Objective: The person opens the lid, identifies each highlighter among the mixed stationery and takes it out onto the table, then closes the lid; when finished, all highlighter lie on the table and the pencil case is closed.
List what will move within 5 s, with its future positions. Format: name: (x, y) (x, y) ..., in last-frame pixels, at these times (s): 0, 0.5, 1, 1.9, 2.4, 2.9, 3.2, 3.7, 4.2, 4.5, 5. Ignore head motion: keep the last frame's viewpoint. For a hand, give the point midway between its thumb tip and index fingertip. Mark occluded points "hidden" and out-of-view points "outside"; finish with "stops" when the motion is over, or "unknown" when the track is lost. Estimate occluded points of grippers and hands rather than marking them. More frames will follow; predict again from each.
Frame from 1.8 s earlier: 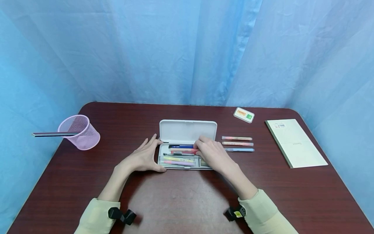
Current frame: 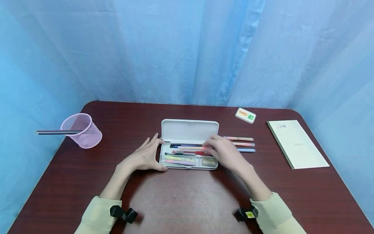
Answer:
peach-pink highlighter: (193, 148) (232, 155) (239, 156) stops
right hand: (207, 149) (244, 154) (252, 156) (251, 157) (252, 157) (253, 156) (252, 155) (223, 149) (189, 155) (186, 158) (187, 161)

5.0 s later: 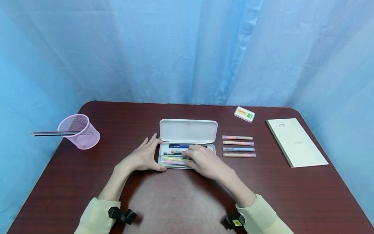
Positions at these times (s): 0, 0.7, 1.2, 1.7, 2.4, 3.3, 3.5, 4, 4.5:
light purple highlighter: (178, 162) (179, 163) (178, 162) (179, 162) (204, 155) (240, 159) stops
right hand: (186, 160) (187, 162) (187, 161) (188, 161) (212, 156) (249, 159) (249, 160) stops

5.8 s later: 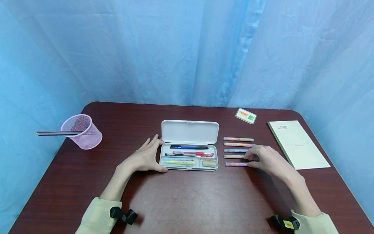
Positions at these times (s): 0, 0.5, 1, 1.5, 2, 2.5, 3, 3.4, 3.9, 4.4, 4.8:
yellow highlighter: (181, 162) (181, 162) (181, 162) (180, 162) (180, 162) (179, 163) (179, 163) (186, 160) (222, 161) (243, 167) (244, 170)
right hand: (248, 161) (221, 155) (190, 159) (189, 163) (190, 164) (189, 163) (189, 164) (195, 160) (234, 162) (252, 167) (253, 170)

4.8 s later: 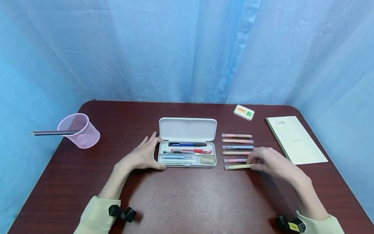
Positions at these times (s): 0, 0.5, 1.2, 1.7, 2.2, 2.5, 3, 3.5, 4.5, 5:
right hand: (251, 166) (250, 167) (249, 167) (250, 167) (250, 167) (249, 167) (246, 164) (201, 155) (184, 163) (184, 163)

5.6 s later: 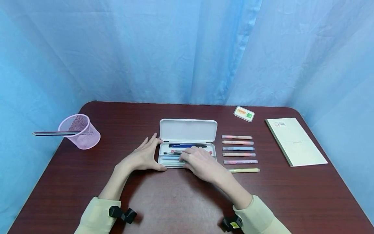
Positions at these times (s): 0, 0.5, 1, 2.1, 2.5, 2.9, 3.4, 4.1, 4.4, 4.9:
pale green highlighter: (176, 162) (190, 157) (235, 170) (240, 178) (240, 177) (241, 177) (240, 176) (240, 176) (246, 176) (246, 176)
right hand: (185, 163) (200, 158) (242, 169) (248, 177) (248, 178) (249, 177) (249, 177) (247, 172) (225, 160) (187, 157)

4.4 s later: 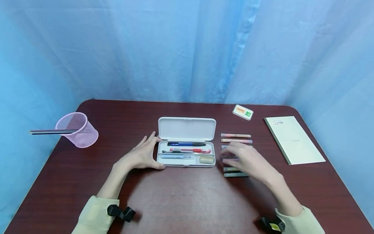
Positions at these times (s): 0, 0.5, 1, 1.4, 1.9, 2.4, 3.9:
light blue highlighter: (176, 157) (176, 157) (176, 157) (176, 157) (177, 159) (177, 161) (187, 158)
right hand: (224, 158) (186, 155) (186, 158) (186, 159) (186, 159) (187, 160) (197, 158)

